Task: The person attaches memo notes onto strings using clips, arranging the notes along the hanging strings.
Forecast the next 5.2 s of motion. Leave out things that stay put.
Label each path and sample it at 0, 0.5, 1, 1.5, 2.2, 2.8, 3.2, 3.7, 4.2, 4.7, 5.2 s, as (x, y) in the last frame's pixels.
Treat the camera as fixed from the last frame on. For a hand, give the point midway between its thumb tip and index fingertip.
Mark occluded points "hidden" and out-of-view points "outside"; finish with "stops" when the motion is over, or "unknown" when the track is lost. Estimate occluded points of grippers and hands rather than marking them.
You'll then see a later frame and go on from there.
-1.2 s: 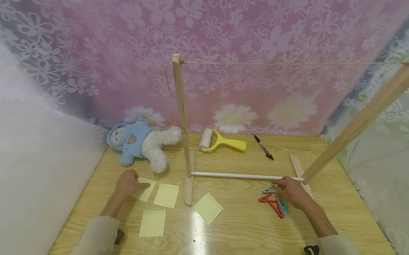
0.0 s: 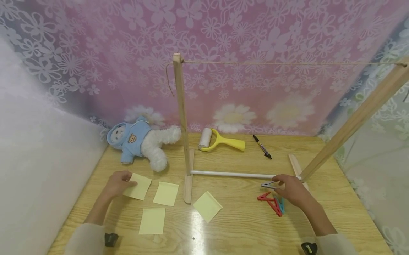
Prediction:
yellow memo note: (137, 186) (146, 183) (167, 170) (195, 153) (215, 115) (213, 90) stops
gray clothespin: (269, 185) (269, 176) (267, 157) (273, 122) (244, 49) (216, 49) (214, 52) (215, 55) (214, 61) (215, 64) (214, 65)
left hand: (138, 182) (144, 178) (167, 173) (194, 157) (217, 124) (216, 100) (214, 95) stops
right hand: (276, 185) (277, 176) (278, 158) (283, 121) (250, 44) (220, 35) (216, 37) (217, 41) (215, 48) (215, 52) (214, 54)

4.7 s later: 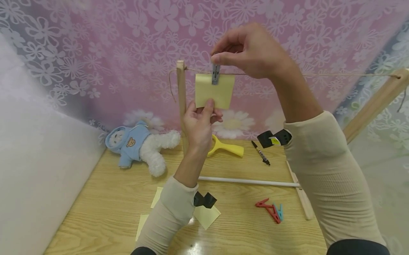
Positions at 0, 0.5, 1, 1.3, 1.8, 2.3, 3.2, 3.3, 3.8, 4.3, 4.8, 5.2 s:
yellow memo note: (206, 215) (206, 215) (206, 215) (206, 215) (206, 215) (206, 215) (206, 215) (208, 210) (210, 212) (211, 207) (217, 203) (229, 189)
red clothespin: (263, 204) (263, 204) (263, 204) (263, 204) (263, 204) (263, 204) (263, 204) (263, 204) (264, 202) (264, 200) (266, 188) (271, 169)
left hand: (216, 100) (216, 102) (216, 105) (219, 107) (225, 127) (210, 164) (210, 203) (210, 204) (209, 206) (208, 200) (216, 195) (224, 181)
right hand: (217, 60) (216, 62) (215, 62) (215, 61) (230, 52) (262, 122) (269, 198) (268, 199) (269, 200) (270, 202) (272, 189) (276, 170)

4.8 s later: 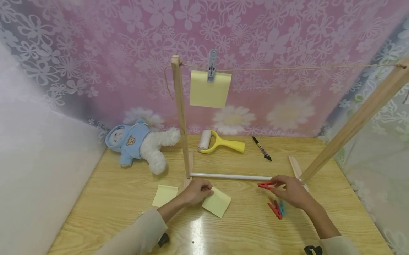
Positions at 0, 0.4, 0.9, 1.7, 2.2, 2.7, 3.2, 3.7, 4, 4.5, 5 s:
yellow memo note: (217, 202) (228, 187) (244, 161) (255, 121) (254, 100) (250, 93) stops
red clothespin: (267, 186) (271, 166) (276, 134) (285, 63) (271, 43) (264, 52) (261, 62) (258, 64) (257, 66) stops
left hand: (217, 192) (225, 178) (237, 159) (244, 131) (244, 115) (241, 110) stops
right hand: (273, 185) (278, 166) (285, 134) (296, 60) (281, 33) (272, 41) (268, 49) (264, 51) (262, 55) (260, 58) (258, 60)

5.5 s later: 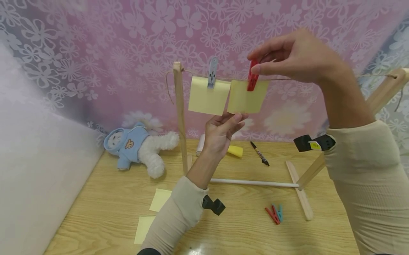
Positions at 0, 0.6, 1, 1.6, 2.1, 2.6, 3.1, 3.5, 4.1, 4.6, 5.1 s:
yellow memo note: (160, 199) (160, 199) (160, 199) (160, 199) (160, 199) (165, 199) (167, 198) (166, 200) (168, 204) (192, 202) (233, 176)
blue clothespin: (279, 213) (279, 213) (279, 213) (279, 213) (279, 213) (279, 213) (280, 214) (283, 213) (285, 212) (294, 184) (298, 149)
left hand: (242, 117) (244, 117) (246, 117) (222, 170) (179, 179) (170, 193) (166, 196) (163, 196) (165, 198) (190, 193) (226, 172)
right hand: (256, 68) (255, 67) (262, 62) (290, 121) (273, 180) (278, 198) (279, 203) (283, 204) (285, 201) (293, 178) (300, 149)

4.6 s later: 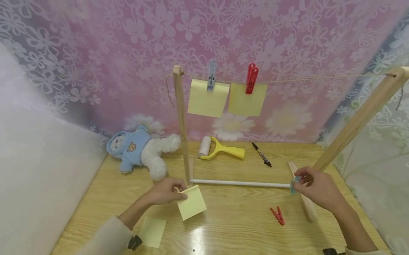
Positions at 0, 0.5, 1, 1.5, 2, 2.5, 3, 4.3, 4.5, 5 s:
yellow memo note: (191, 203) (231, 177) (267, 157) (284, 124) (289, 108) (290, 103) (286, 102) stops
blue clothespin: (295, 184) (296, 149) (311, 99) (312, 57) (304, 61) (299, 69) (295, 74) (292, 78) stops
left hand: (191, 195) (227, 173) (257, 156) (273, 128) (277, 116) (279, 111) (277, 112) (276, 108) stops
right hand: (296, 179) (301, 149) (320, 94) (326, 46) (317, 50) (310, 58) (305, 66) (300, 71) stops

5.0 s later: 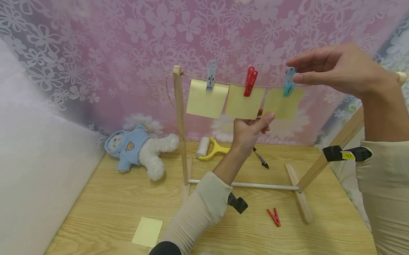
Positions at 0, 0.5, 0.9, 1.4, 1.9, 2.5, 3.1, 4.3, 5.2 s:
yellow memo note: (147, 232) (147, 232) (147, 232) (147, 232) (147, 232) (152, 224) (149, 227) (225, 194) (313, 132)
red clothespin: (274, 217) (274, 217) (274, 217) (274, 217) (274, 217) (275, 219) (276, 220) (312, 156) (354, 63)
left hand: (272, 110) (272, 129) (257, 165) (196, 185) (157, 206) (153, 224) (152, 223) (217, 192) (300, 138)
right hand: (297, 74) (304, 72) (322, 80) (284, 166) (276, 199) (272, 212) (273, 212) (315, 154) (362, 58)

